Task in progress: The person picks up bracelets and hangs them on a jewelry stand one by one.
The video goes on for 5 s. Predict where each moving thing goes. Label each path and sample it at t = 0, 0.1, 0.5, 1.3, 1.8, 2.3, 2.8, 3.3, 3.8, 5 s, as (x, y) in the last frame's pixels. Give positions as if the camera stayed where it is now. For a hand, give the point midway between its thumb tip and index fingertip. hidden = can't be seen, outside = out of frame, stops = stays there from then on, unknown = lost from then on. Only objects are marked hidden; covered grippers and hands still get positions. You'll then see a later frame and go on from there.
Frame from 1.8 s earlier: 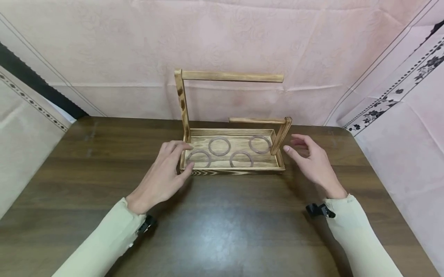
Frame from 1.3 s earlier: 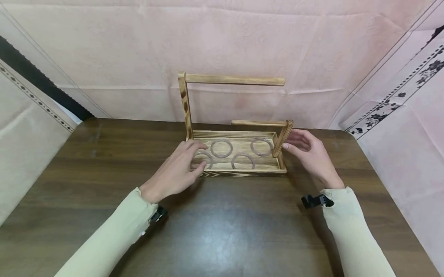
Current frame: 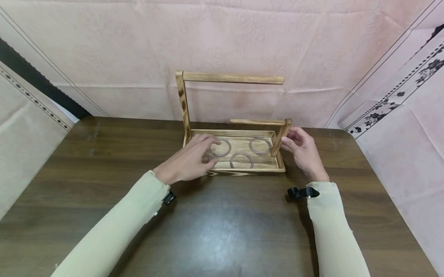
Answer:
left hand: (218, 152) (220, 152) (225, 152) (237, 149) (241, 147) (245, 148) (248, 148) (254, 147) (260, 146) (266, 149)

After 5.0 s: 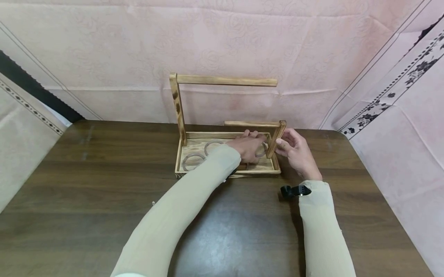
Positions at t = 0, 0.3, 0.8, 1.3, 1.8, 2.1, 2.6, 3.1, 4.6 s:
pale purple bangle: (257, 149) (258, 149) (257, 150) (257, 151) (257, 152) (255, 153) (252, 153) (252, 155) (238, 156)
left hand: (262, 151) (263, 153) (258, 157) (259, 156) (258, 158) (256, 156) (253, 155) (254, 158) (239, 156)

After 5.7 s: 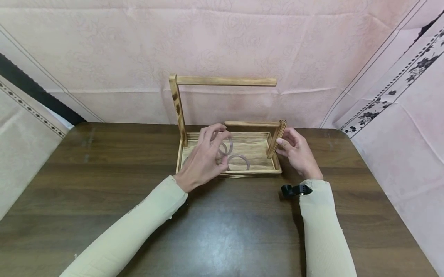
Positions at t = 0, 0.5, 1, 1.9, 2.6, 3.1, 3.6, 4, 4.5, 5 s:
pale purple bangle: (225, 145) (224, 138) (225, 134) (237, 133) (243, 132) (248, 133) (256, 132) (261, 132) (264, 132) (265, 132)
left hand: (225, 147) (226, 139) (228, 135) (239, 134) (245, 134) (249, 134) (256, 133) (262, 132) (265, 132) (267, 132)

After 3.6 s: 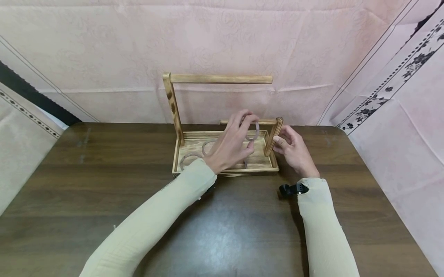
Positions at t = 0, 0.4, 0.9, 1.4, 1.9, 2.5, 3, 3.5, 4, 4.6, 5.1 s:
left hand: (253, 132) (259, 131) (261, 131) (263, 130) (263, 132) (254, 137) (250, 143) (245, 156) (242, 160) (246, 164) (244, 164)

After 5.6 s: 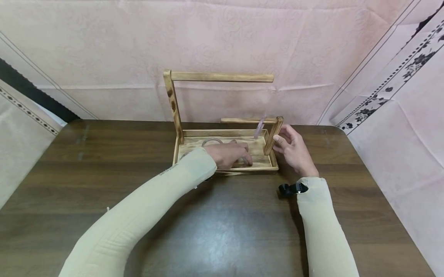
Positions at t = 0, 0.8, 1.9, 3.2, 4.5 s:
pale purple bangle: (237, 160) (238, 160) (238, 158) (238, 156) (229, 152)
left hand: (242, 164) (239, 163) (239, 164) (241, 158) (232, 153)

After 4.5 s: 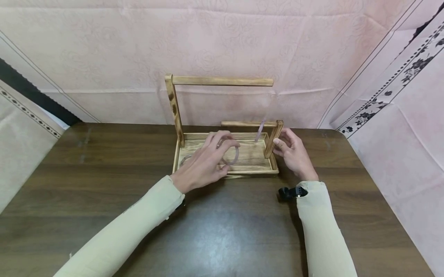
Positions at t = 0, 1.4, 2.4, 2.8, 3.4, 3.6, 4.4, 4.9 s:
pale purple bangle: (230, 155) (221, 138) (231, 134) (235, 133) (239, 133) (242, 133) stops
left hand: (232, 156) (222, 140) (233, 136) (236, 135) (240, 135) (242, 135) stops

